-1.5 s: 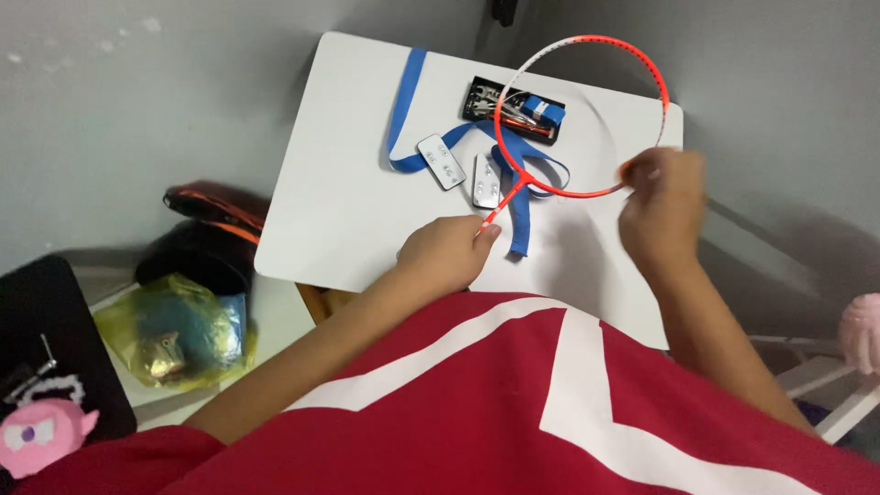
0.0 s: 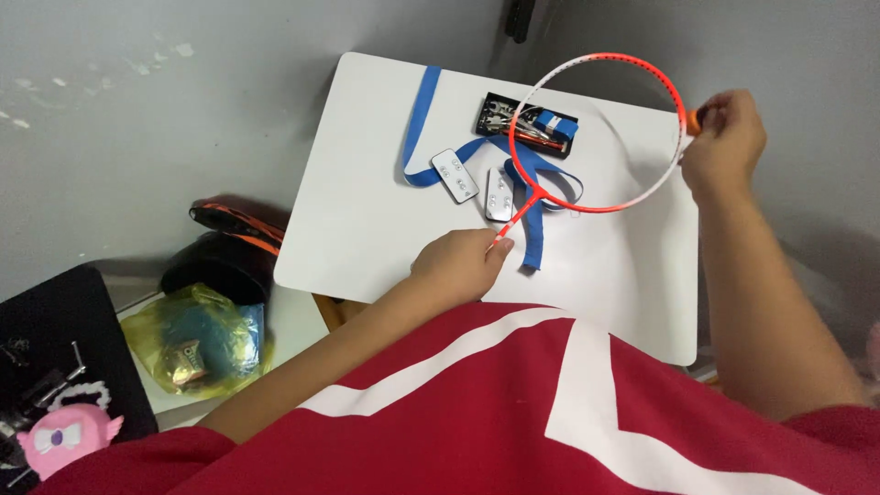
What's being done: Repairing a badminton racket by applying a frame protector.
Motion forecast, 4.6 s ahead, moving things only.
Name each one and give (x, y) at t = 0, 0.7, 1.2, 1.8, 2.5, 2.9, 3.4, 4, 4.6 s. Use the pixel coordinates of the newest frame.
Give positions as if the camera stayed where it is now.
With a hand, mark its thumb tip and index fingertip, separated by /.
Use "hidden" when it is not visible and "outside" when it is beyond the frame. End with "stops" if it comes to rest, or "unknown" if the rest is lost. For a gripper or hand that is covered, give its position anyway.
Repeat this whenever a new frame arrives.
orange and white badminton racket: (529, 202) (536, 199) (535, 198) (535, 195) (534, 194) (533, 194) (546, 209) (531, 283) (448, 283)
small orange and black roller tool: (696, 122) (674, 188) (682, 168) (670, 171) (656, 182) (662, 194) (560, 147) (481, 192) (360, 224)
left hand: (510, 241)/(488, 264) (511, 239)/(490, 267) (512, 239)/(490, 265) (511, 237)/(490, 263) (511, 235)/(490, 259) (509, 240)/(487, 262) (517, 245)/(500, 257) (510, 276)/(502, 277) (360, 243)/(359, 207)
right hand: (716, 112)/(708, 106) (691, 182)/(694, 188) (712, 152)/(675, 157) (689, 169)/(666, 170) (660, 179)/(648, 182) (673, 187)/(654, 187) (580, 129)/(566, 129) (485, 172)/(472, 182) (360, 224)/(366, 215)

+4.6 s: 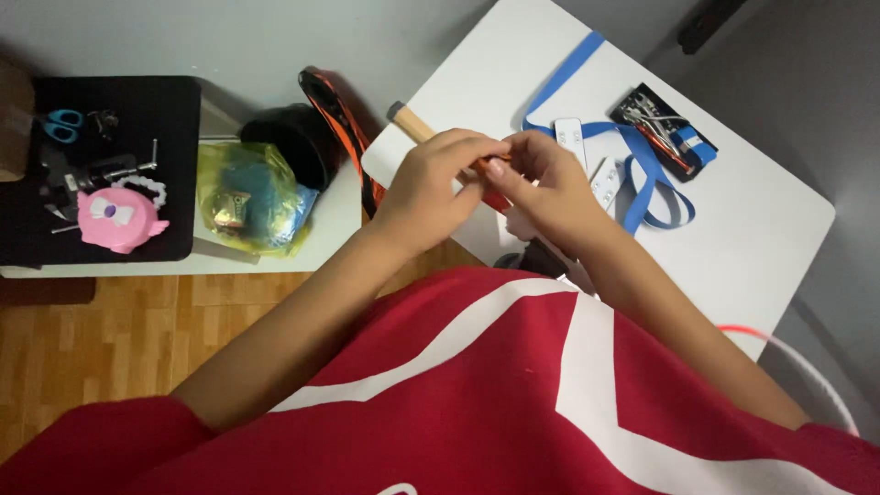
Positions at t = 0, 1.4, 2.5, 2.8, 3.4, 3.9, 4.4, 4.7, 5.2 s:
orange and white badminton racket: (557, 256) (550, 259) (541, 262) stops
small orange and black roller tool: (492, 162) (448, 87) (477, 134) (473, 99) (462, 105) (472, 100) (488, 90) (491, 104) (503, 139)
left hand: (485, 181)/(505, 145) (461, 104)/(451, 81) (485, 150)/(480, 134) (484, 115)/(475, 92) (474, 122)/(461, 106) (483, 115)/(469, 105) (500, 103)/(487, 90) (505, 120)/(491, 112) (499, 162)/(497, 144)
right hand: (493, 163)/(495, 157) (506, 153)/(497, 148) (520, 213)/(517, 197) stops

